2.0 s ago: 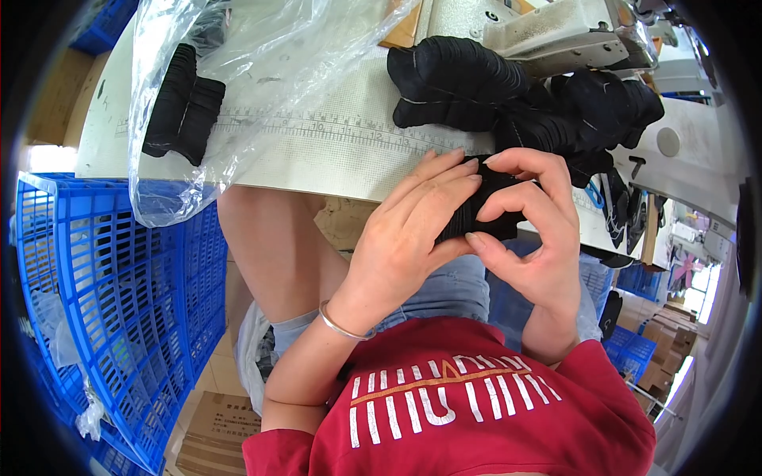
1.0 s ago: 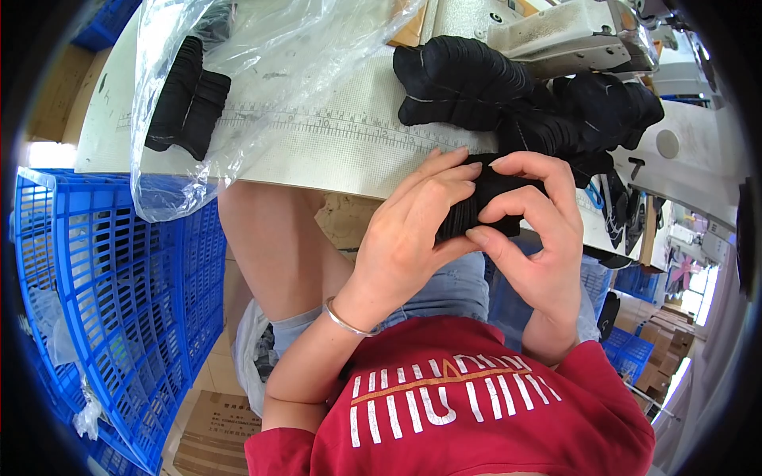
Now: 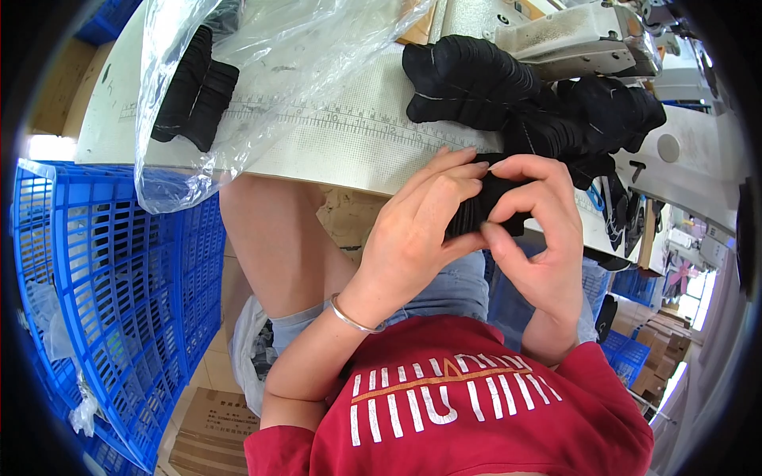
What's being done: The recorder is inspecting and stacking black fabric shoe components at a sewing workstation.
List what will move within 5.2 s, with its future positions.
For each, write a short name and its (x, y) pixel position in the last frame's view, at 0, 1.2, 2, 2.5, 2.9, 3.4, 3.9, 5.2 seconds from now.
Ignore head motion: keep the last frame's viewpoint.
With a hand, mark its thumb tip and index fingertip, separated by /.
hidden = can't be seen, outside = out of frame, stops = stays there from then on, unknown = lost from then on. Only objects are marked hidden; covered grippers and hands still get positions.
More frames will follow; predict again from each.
stack of black fabric shoe pieces: (485, 198) (487, 201) (488, 202) (505, 63) (493, 14) stops
clear plastic bag: (252, 62) (252, 62) (252, 62) (252, 62) (252, 62) outside (293, 3) outside
left hand: (479, 229)/(479, 185) (482, 230)/(477, 163) (489, 232)/(480, 166) (503, 92)/(478, 19) outside outside outside (467, 243)/(433, 168)
right hand: (489, 229)/(500, 216) (488, 234)/(493, 219) (471, 239)/(495, 221) (521, 252)/(557, 237) (520, 235)/(555, 203) (539, 183)/(565, 149) (389, 210)/(374, 177) (492, 217)/(504, 156)

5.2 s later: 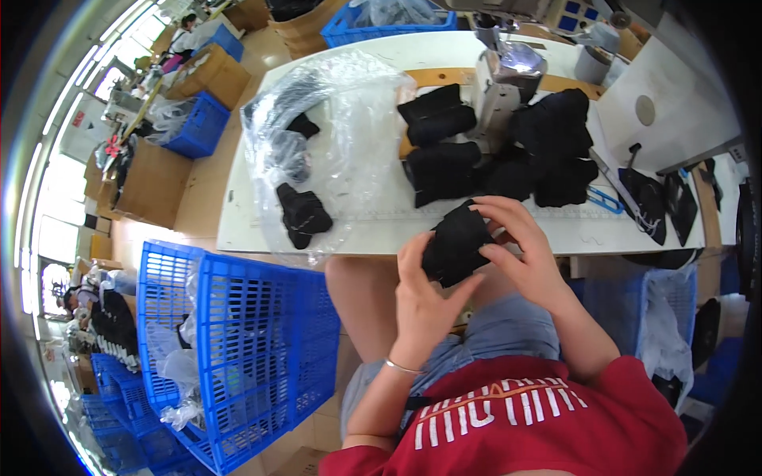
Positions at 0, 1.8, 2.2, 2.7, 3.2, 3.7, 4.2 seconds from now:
stack of black fabric shoe pieces: (457, 243) (471, 249) stops
right hand: (485, 253)/(477, 209) (498, 254)/(494, 231) (495, 256)/(497, 236) (500, 249)/(500, 234) (496, 248)/(497, 236) (492, 255)/(496, 241) (488, 258)/(495, 241)

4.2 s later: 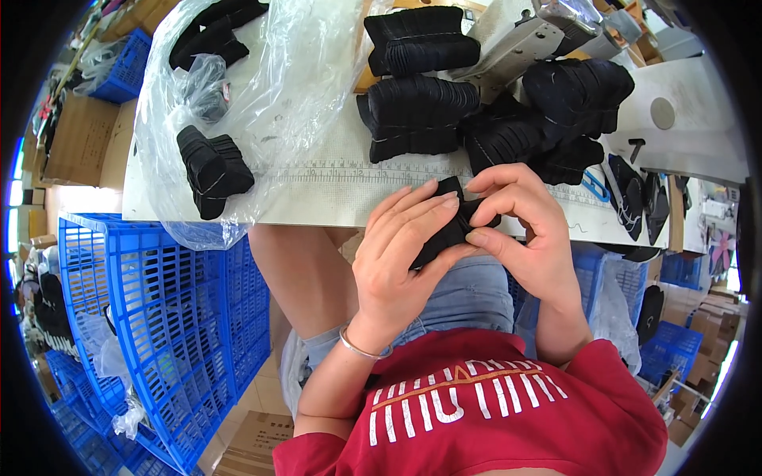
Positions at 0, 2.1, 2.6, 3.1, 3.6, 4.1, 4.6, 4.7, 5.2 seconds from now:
left hand: (466, 243)/(452, 205) (459, 246)/(442, 204) (457, 245)/(443, 204) (459, 249)/(440, 209) (454, 250)/(439, 207) (441, 242)/(428, 204) unknown
right hand: (469, 240)/(481, 221) (469, 234)/(471, 221) (467, 232)/(469, 217) stops

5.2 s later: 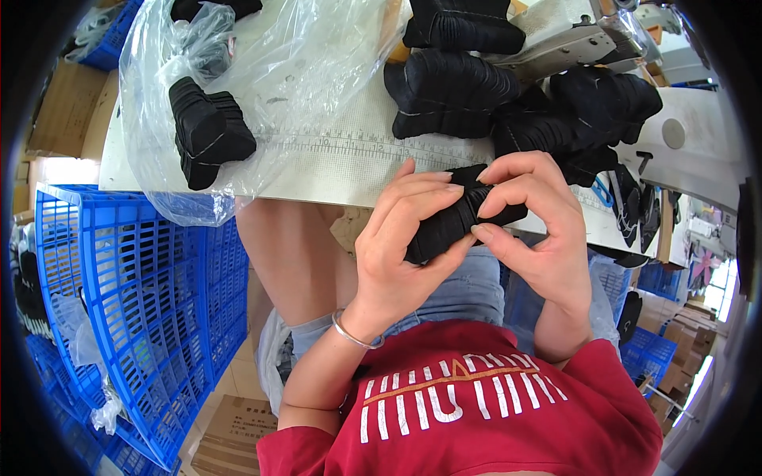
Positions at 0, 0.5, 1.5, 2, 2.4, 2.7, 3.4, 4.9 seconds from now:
right hand: (480, 235)/(491, 210) (475, 239)/(493, 211) (475, 235)/(498, 210) (473, 237)/(498, 210) (471, 238)/(498, 209) (470, 239)/(498, 210) (467, 239)/(499, 209) (460, 244)/(503, 208)

